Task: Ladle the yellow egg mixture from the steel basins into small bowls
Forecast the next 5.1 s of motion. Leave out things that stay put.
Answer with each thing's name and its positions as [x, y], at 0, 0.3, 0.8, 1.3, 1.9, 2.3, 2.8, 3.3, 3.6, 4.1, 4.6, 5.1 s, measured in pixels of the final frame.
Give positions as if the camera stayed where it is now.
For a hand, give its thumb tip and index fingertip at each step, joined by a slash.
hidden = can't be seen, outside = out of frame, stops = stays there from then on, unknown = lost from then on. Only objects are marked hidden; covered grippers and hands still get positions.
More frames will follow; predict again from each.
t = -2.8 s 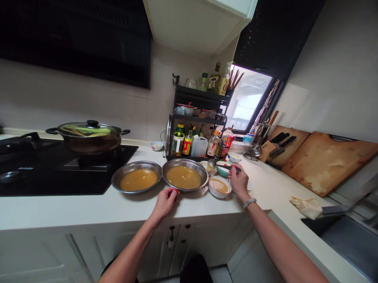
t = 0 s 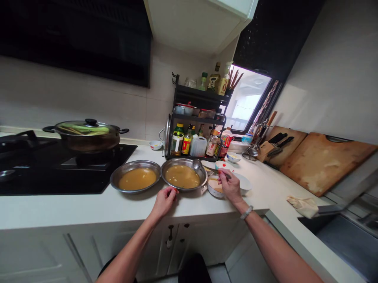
small steel ladle: [211, 170] [206, 178] [209, 175] [218, 171] [223, 166] [214, 165] [204, 174] [208, 174] [210, 173] [224, 165] [222, 165] [208, 173]
right hand: [221, 173]/[217, 171] [216, 175]/[214, 176] [224, 171]/[225, 173] [233, 167]/[234, 169] [234, 165]/[233, 165] [225, 172]/[222, 169] [213, 172]/[212, 172] [223, 169]/[223, 171] [225, 169]/[227, 170] [239, 161]/[239, 163] [230, 169]/[229, 167] [213, 174]/[211, 173]

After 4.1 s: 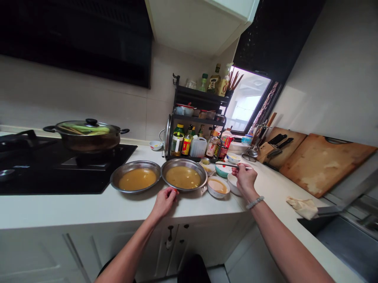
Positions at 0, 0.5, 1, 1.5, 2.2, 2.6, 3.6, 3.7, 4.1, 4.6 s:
small steel ladle: [223, 165] [222, 166] [208, 173] [207, 176] [218, 169] [225, 166] [207, 178] [209, 178] [212, 175] [224, 165]
right hand: [238, 162]/[239, 163] [230, 170]/[229, 167] [213, 175]/[211, 173] [221, 171]/[222, 173] [233, 165]/[234, 166] [237, 163]/[238, 164] [219, 173]/[219, 175] [221, 172]/[222, 174] [227, 172]/[228, 173] [238, 163]/[238, 165]

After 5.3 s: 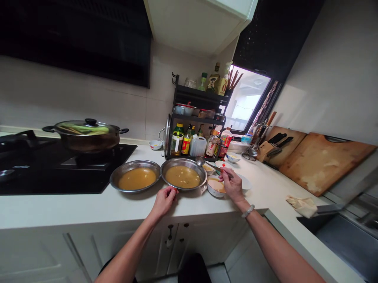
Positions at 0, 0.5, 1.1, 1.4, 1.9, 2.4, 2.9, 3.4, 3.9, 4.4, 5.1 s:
small steel ladle: [213, 167] [205, 176] [211, 174] [221, 166] [221, 166] [206, 175] [207, 177] [220, 168] [222, 167] [208, 173] [209, 177]
right hand: [223, 172]/[219, 169] [216, 172]/[216, 173] [226, 170]/[228, 171] [236, 164]/[236, 165] [229, 169]/[227, 167] [215, 175]/[213, 175] [222, 171]/[223, 173] [234, 165]/[235, 167] [232, 167]/[231, 166] [216, 176]/[214, 174] [223, 172]/[223, 174]

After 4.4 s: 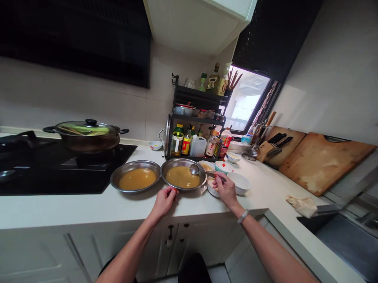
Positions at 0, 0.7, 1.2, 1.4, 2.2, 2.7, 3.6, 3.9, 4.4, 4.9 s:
small steel ladle: [208, 173] [209, 177] [218, 169] [223, 166] [198, 173] [201, 175] [215, 166] [214, 167] [234, 157] [227, 158]
left hand: [176, 190]/[178, 195] [177, 189]/[178, 195] [177, 189]/[178, 195] [177, 189]/[178, 195] [179, 189]/[180, 196] [179, 191]/[178, 199] [179, 187]/[176, 201] [179, 187]/[174, 200] [182, 184]/[178, 194] [184, 184]/[178, 193]
right hand: [216, 176]/[214, 174] [223, 172]/[223, 175] [234, 166]/[235, 168] [237, 164]/[237, 165] [205, 177]/[202, 174] [213, 169]/[214, 171] [231, 162]/[230, 168] [230, 164]/[228, 169] [247, 153]/[243, 158] [238, 165]/[232, 163]

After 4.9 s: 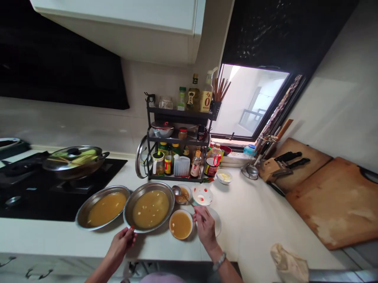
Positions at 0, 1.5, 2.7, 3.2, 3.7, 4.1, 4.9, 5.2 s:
small steel ladle: [188, 201] [193, 197] [175, 206] [187, 200] [192, 193] [169, 205] [184, 201] [205, 199]
right hand: [197, 214]/[192, 209] [203, 200]/[203, 198] [187, 204]/[188, 204] [200, 199]/[202, 201] [200, 206]/[198, 202] [177, 212]/[174, 209] [197, 200]/[198, 201] [219, 200]/[220, 202]

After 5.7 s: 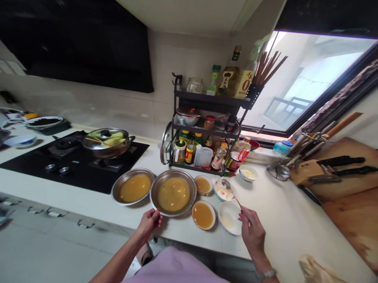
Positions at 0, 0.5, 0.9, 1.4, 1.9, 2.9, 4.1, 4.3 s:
small steel ladle: [235, 198] [190, 197] [197, 198] [229, 196] [240, 200] [195, 195] [243, 200] [235, 196]
right hand: [242, 214]/[240, 209] [199, 201]/[196, 199] [210, 198]/[209, 197] [247, 201]/[247, 201] [249, 212]/[246, 207] [208, 196]/[207, 195] [253, 212]/[251, 207] [245, 213]/[241, 207]

